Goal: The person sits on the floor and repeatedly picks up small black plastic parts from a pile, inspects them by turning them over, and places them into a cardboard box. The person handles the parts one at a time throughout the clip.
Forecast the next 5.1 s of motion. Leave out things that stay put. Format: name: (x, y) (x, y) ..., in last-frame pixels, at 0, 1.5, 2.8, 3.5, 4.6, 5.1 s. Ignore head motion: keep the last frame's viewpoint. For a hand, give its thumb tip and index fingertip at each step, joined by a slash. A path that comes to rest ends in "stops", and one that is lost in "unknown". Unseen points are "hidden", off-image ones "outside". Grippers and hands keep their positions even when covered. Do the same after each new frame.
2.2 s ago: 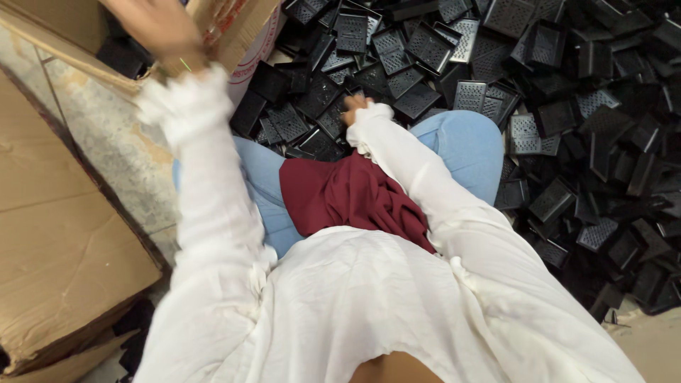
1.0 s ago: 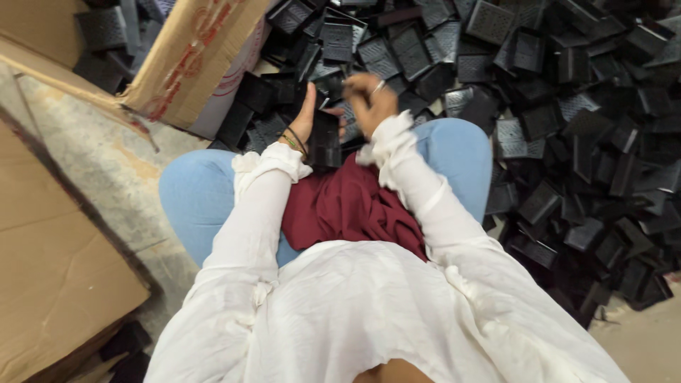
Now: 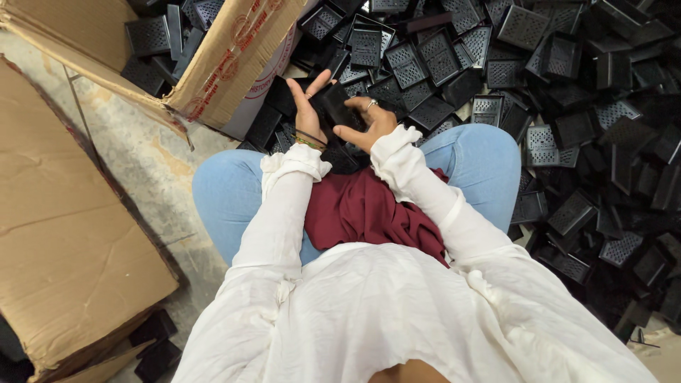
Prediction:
right hand: (337, 131)/(346, 105) (377, 92)/(380, 79) (331, 8)/outside (378, 64)/(376, 53) (328, 120)/(337, 94) (353, 102)/(353, 91)

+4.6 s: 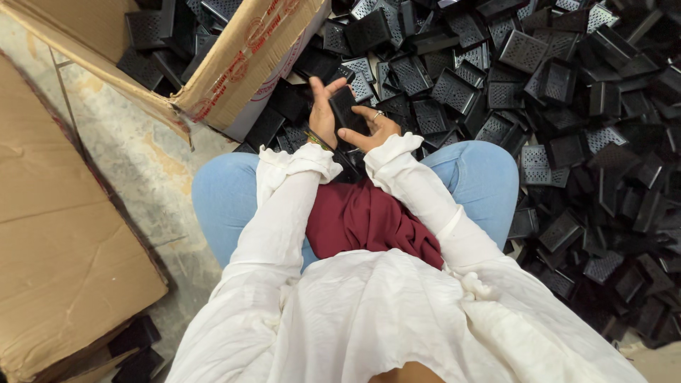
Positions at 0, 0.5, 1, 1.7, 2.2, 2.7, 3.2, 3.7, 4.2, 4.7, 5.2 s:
black plastic case half: hidden hidden hidden (373, 67) (322, 99) (320, 95) (330, 105) (292, 78) (307, 89) (324, 95) (331, 97)
right hand: (342, 134)/(351, 108) (366, 118)/(366, 106) (363, 87)/(370, 72) (362, 82)/(372, 72) (337, 70)/(325, 56) (372, 72)/(379, 50) (395, 63)/(390, 32) (351, 140)/(350, 125) (362, 138)/(360, 108) (430, 43)/(442, 42) (432, 68)/(464, 29)

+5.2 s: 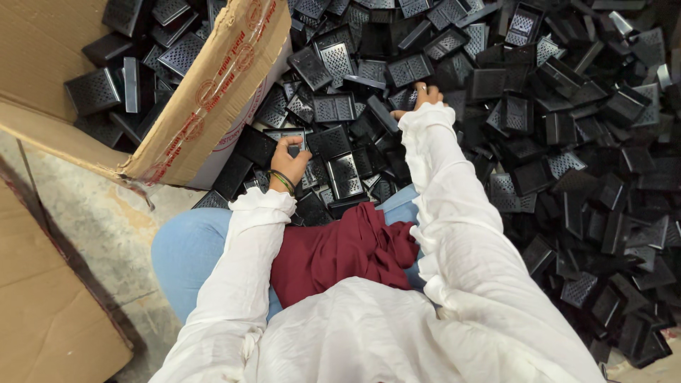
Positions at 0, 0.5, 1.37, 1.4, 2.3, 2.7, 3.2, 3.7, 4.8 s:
black plastic case half: (294, 150) (302, 170) (264, 151) (248, 139) hidden hidden hidden hidden hidden
black perforated plastic lid: hidden (380, 103) (250, 52) (218, 46) (50, 89) stops
black plastic case half: hidden hidden hidden hidden (294, 171) (303, 179) (304, 182) (310, 183) (297, 166)
black perforated plastic lid: hidden hidden hidden hidden hidden hidden hidden (337, 140) (305, 168)
left hand: (309, 150)/(299, 138) (312, 141)/(313, 143) (237, 103)/(256, 104) (214, 92)/(241, 96) (285, 137)/(288, 138) (302, 142)/(302, 142) (311, 145)/(311, 145) (318, 139)/(322, 144) (300, 141)/(299, 127)
right hand: (390, 117)/(416, 80) (374, 116)/(380, 81) (410, 104)/(411, 94) (415, 103)/(418, 93) (384, 125)/(386, 116) (418, 96)/(434, 76) (391, 118)/(403, 102) (350, 139)/(353, 115) (308, 180)/(309, 160)

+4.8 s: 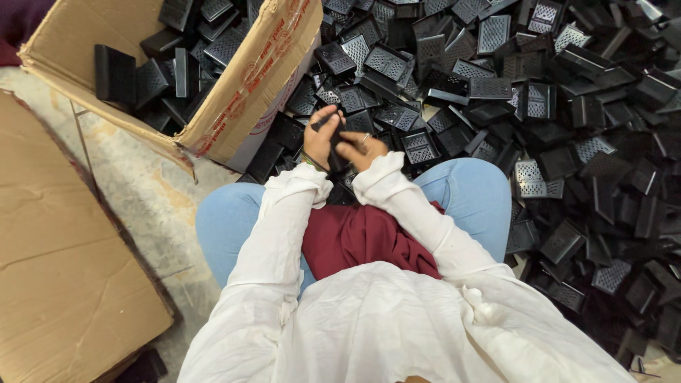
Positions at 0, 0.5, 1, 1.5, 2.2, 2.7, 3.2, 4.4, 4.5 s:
black plastic case half: (332, 138) (333, 122) (172, 76) hidden hidden hidden hidden hidden hidden
black perforated plastic lid: (339, 140) (335, 122) hidden hidden hidden hidden hidden hidden hidden
black perforated plastic case: hidden hidden hidden hidden hidden hidden (376, 93) (448, 91) (441, 100)
left hand: (336, 114)/(335, 102) (332, 114)/(331, 112) (282, 84)/(304, 96) (335, 108)/(335, 109) (350, 126)/(349, 126) (354, 126)/(353, 126) (338, 102)/(343, 107) (427, 47)/(444, 57) (422, 58)/(440, 64)
right hand: (342, 151)/(343, 133) (361, 135)/(359, 126) (377, 60)/(383, 49) (357, 32)/outside (367, 43)/(369, 29) (335, 3)/outside (387, 88)/(386, 71) (452, 94)/(459, 74) (442, 107)/(450, 84)

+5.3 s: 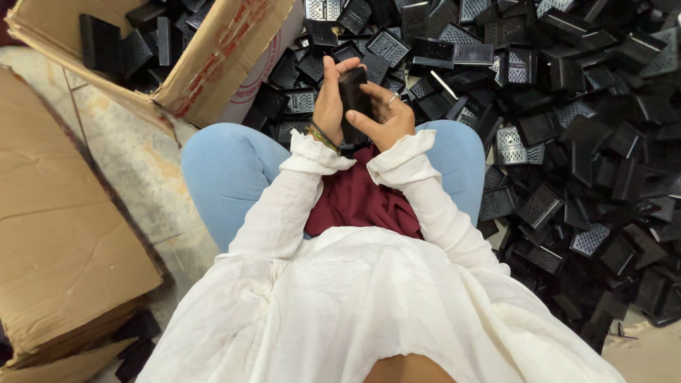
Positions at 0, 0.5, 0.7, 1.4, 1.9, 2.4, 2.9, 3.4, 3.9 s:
black perforated plastic case: (354, 100) (338, 101) (333, 105) (328, 112) (326, 116) (312, 112) (300, 77) hidden hidden
left hand: (325, 65)/(356, 63) (357, 101)/(341, 72) (354, 108)/(337, 78) (281, 104)/(319, 83) (283, 95)/(320, 82) (284, 77)/(301, 67) (307, 113)/(298, 93) (220, 190)/(218, 211) (249, 147)/(246, 156)
right hand: (352, 117)/(363, 87) (343, 132)/(349, 91) (342, 136)/(347, 98) (334, 139)/(338, 105) (325, 142)/(330, 109) (337, 125)/(331, 109) (324, 91)/(326, 78) (272, 151)/(256, 141) (283, 164)/(274, 153)

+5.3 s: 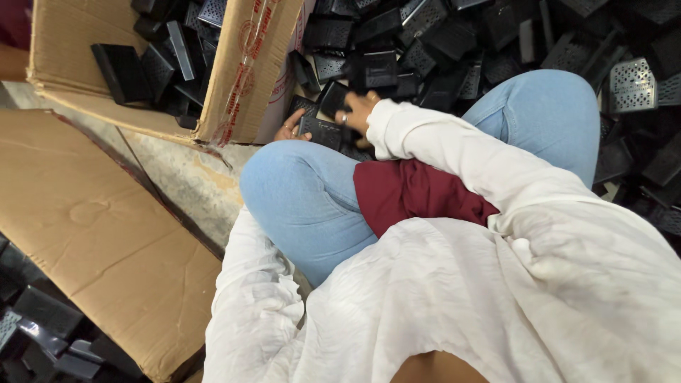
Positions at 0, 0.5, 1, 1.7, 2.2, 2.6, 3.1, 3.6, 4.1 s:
black plastic case half: (320, 133) (321, 120) hidden hidden (351, 67) (395, 79) (395, 74) (367, 75) (382, 78)
black perforated plastic lid: hidden hidden hidden hidden (416, 35) (409, 75) (418, 68) (381, 80) (394, 70)
left hand: (318, 131)/(306, 99) (313, 123)/(314, 95) (257, 178)/(254, 177) (329, 122)/(316, 128) (344, 55)/(342, 62) (384, 52)/(382, 38) (394, 58)/(383, 62) (373, 48)/(360, 36) (353, 54)/(372, 39)
right hand: (360, 145)/(338, 119) (332, 132)/(322, 85) (352, 145)/(350, 119) (441, 121)/(434, 102) (424, 14)/outside (409, 55)/(399, 52) (420, 71)/(417, 66) (383, 82)/(382, 62) (399, 91)/(401, 61)

